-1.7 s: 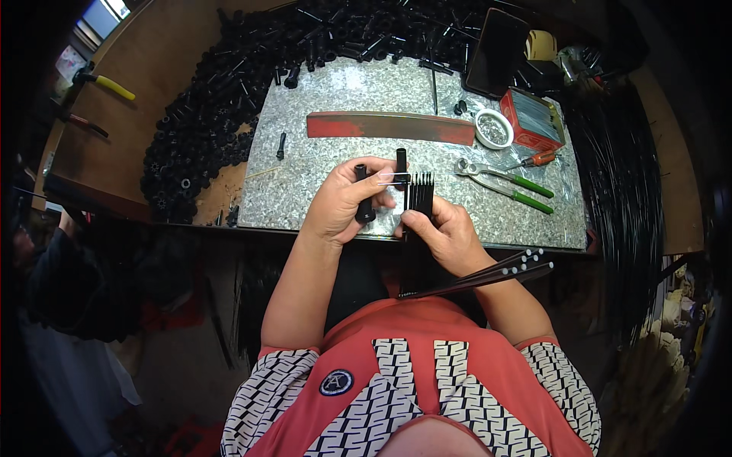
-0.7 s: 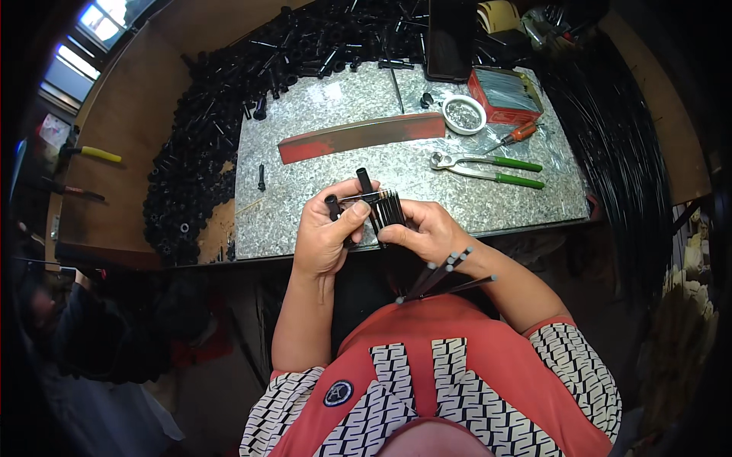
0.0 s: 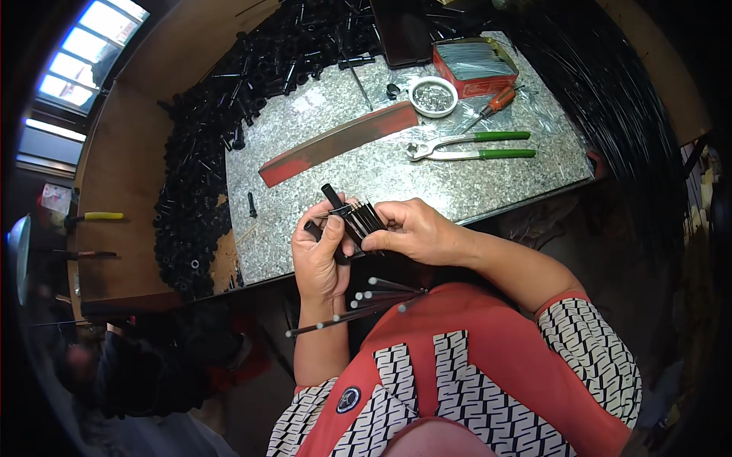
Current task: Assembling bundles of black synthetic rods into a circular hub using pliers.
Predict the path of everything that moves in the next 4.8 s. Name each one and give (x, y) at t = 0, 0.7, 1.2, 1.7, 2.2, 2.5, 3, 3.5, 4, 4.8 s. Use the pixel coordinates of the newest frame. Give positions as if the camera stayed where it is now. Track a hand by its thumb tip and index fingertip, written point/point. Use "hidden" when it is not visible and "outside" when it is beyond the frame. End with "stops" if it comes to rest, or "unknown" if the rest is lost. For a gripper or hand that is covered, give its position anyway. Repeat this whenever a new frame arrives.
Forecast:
black plastic sleeve: (327, 243) (331, 250) (335, 250) (330, 252) (332, 256) (326, 252) (324, 238) (270, 190) (302, 181) (343, 166)
left hand: (336, 217)/(336, 199) (329, 228)/(337, 205) (328, 220)/(346, 207) (319, 220)/(342, 207) (326, 223)/(348, 207) (335, 223)/(354, 209) (316, 204)/(343, 185) (248, 171)/(257, 158) (294, 153)/(305, 141) (335, 216)/(366, 183)
right hand: (366, 244)/(382, 241) (366, 245)/(371, 247) (364, 252)/(368, 250) (364, 243)/(374, 249) (364, 241)/(363, 250) (369, 246)/(362, 257) (375, 238)/(370, 246) (374, 238)/(373, 249) (372, 239)/(370, 250) (377, 231)/(376, 240)

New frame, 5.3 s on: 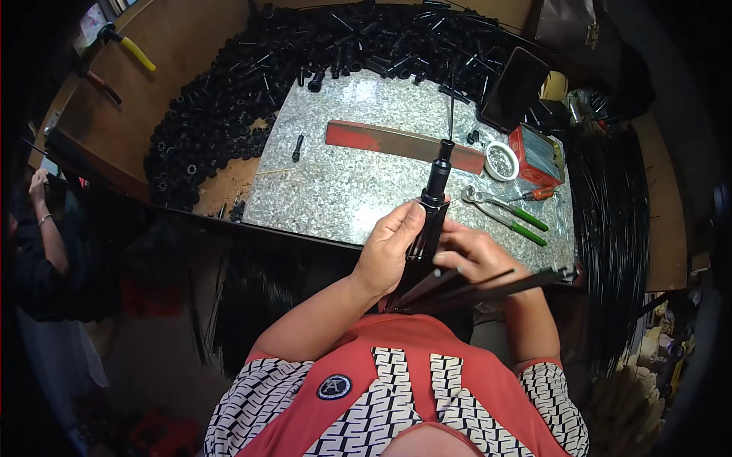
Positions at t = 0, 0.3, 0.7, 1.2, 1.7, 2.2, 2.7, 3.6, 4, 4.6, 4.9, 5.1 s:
bundle of black rods wired to a hub: (420, 250) (429, 250) (429, 248) (428, 248) (426, 249) (419, 247) (424, 247) (410, 244) (410, 247) (410, 254) (400, 259) (389, 258)
black plastic sleeve: (440, 170) (450, 174) (446, 169) (441, 174) (441, 172) (435, 175) (431, 177) (399, 169) (390, 173) (371, 187) (358, 190) (346, 190)
left hand: (414, 203)/(443, 200) (424, 207)/(452, 206) (424, 209)/(450, 215) (426, 211)/(450, 220) (418, 204)/(449, 209) (411, 202)/(441, 203) (413, 206)/(439, 203) (393, 204)/(414, 191) (387, 207)/(410, 194) (383, 228)/(393, 201) (370, 238)/(386, 201) (358, 234)/(378, 195)
right hand: (441, 253)/(440, 245) (479, 176)/(473, 148) (442, 177)/(442, 137) (433, 182)/(441, 149) (430, 178)/(440, 148) (428, 225)/(434, 185) (431, 222)/(440, 200) (411, 227)/(414, 244) (409, 224)/(412, 243) (403, 236)/(407, 254) (392, 245)/(385, 253) (384, 245)/(384, 253)

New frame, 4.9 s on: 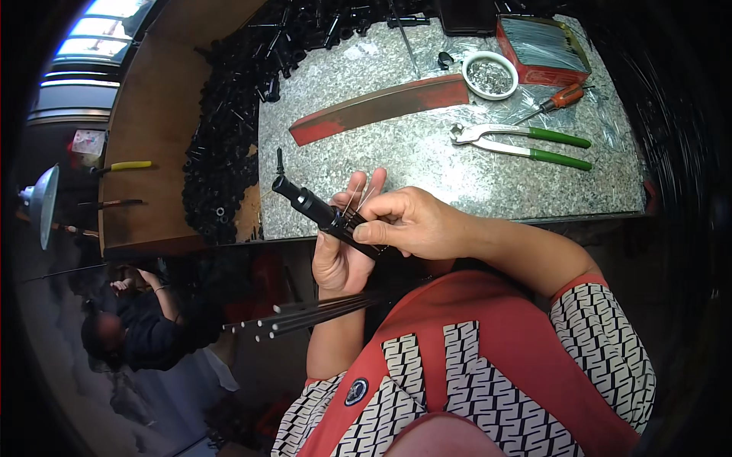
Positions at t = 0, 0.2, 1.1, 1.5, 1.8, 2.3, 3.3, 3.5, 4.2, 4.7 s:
bundle of black rods wired to a hub: (375, 248) (366, 249) (330, 238) (307, 251) (308, 253) (302, 265) (291, 252) (293, 255) (293, 265) (252, 270)
black plastic sleeve: (304, 201) (296, 204) (279, 193) (259, 212) (262, 219) (268, 238) (255, 233) (257, 234) (260, 252) (226, 262)
left hand: (327, 242)/(339, 196) (318, 241)/(338, 189) (288, 225)/(298, 191) (289, 237)/(273, 220) (296, 238)/(278, 230) (294, 263)/(287, 227) (303, 235)/(271, 220) (305, 237)/(275, 224) (307, 248)/(282, 240) (264, 245)/(258, 234)
right hand: (361, 238)/(367, 242) (353, 240)/(366, 243) (325, 231)/(351, 229) (311, 248)/(332, 239) (314, 252)/(332, 241) (318, 263)/(336, 250) (319, 242)/(326, 241) (317, 248)/(326, 246) (318, 259)/(322, 243) (479, 190)/(486, 157)

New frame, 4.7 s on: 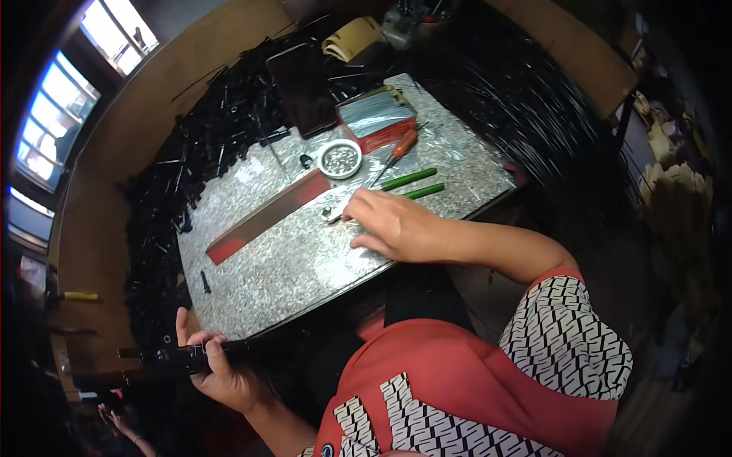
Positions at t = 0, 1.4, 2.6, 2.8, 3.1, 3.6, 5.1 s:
bundle of black rods wired to a hub: (206, 360) (262, 345) (270, 338) (268, 335) (265, 337) (264, 330) (285, 326)
black plastic sleeve: (183, 356) (239, 337) (253, 329) (253, 320) (248, 321) (243, 313) (272, 309)
green-handled pliers: (380, 198) (308, 263) (344, 324) (339, 314) (343, 315) (331, 307) (346, 296)
left hand: (210, 338)/(203, 330) (291, 353)/(253, 305) (307, 350)/(287, 313) (302, 349)/(289, 308) (294, 359)/(286, 305) (301, 332)/(277, 294) (331, 330)/(283, 306)
right hand: (358, 245)/(352, 218) (337, 241)/(321, 227) (376, 326)/(389, 331) (383, 327)/(365, 298) (376, 308)/(384, 310) (364, 298)/(351, 288) (393, 296)/(350, 258)

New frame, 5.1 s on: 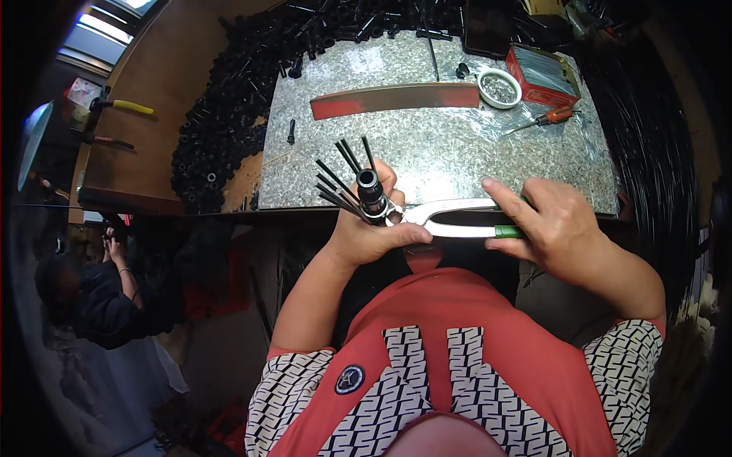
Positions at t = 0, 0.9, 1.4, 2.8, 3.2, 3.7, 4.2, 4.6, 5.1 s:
bundle of black rods wired to a hub: (375, 217) (309, 191) (335, 206) (358, 205) (356, 206) (385, 231) (370, 216) (364, 207) (356, 209)
black plastic sleeve: (371, 192) (296, 170) (323, 185) (350, 171) (347, 173) (395, 217) (378, 195) (369, 182) (362, 181)
green-handled pliers: (463, 218) (542, 108) (472, 154) (461, 176) (458, 183) (475, 253) (471, 240) (461, 200) (451, 211)
left hand: (428, 245)/(381, 195) (324, 209)/(337, 192) (373, 238)/(355, 179) (410, 211)/(376, 169) (405, 211)/(375, 174) (425, 269)/(423, 213) (412, 251)/(410, 195) (403, 235)/(399, 189) (404, 246)/(395, 196)
right hand: (500, 244)/(490, 183) (542, 188)/(532, 164) (504, 166)/(520, 133) (493, 172)/(518, 165) (497, 189)/(522, 182) (512, 306)/(493, 279) (502, 254)/(495, 238) (494, 230)/(500, 187) (494, 244)/(471, 192)

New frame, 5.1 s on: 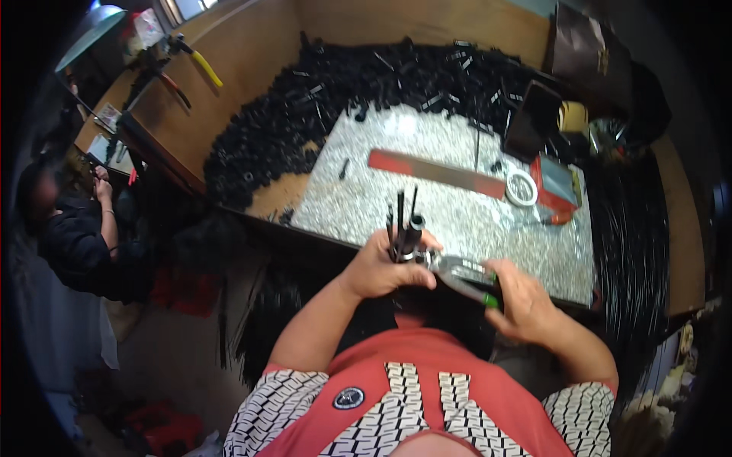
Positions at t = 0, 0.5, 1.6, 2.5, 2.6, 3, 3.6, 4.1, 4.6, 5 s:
bundle of black rods wired to a hub: (400, 254) (405, 262) (399, 259) (387, 251) (389, 252) (402, 256) (403, 257) (398, 259) (391, 260) (391, 266)
black plastic sleeve: (413, 233) (416, 237) (403, 231) (391, 226) (394, 226) (410, 230) (411, 231) (405, 233) (391, 239) (391, 247)
green-handled pliers: (467, 278) (463, 277) (458, 279) (497, 219) (482, 239) (476, 250) (475, 253) (471, 255) (516, 170) (496, 181)
left hand: (433, 293)/(433, 253) (429, 300)/(433, 250) (439, 284)/(426, 243) (430, 269)/(417, 224) (432, 271)/(419, 226) (441, 282)/(431, 229) (442, 284)/(432, 232) (439, 285)/(428, 230) (433, 288)/(419, 232) (430, 290)/(416, 236)
right hand: (492, 310)/(488, 265) (505, 307)/(474, 265) (462, 309)/(460, 294) (519, 229)/(524, 211) (508, 239)/(515, 216) (501, 246)/(505, 205) (493, 252)/(501, 215) (485, 253)/(496, 237) (532, 191)/(534, 186) (521, 195)/(521, 197)

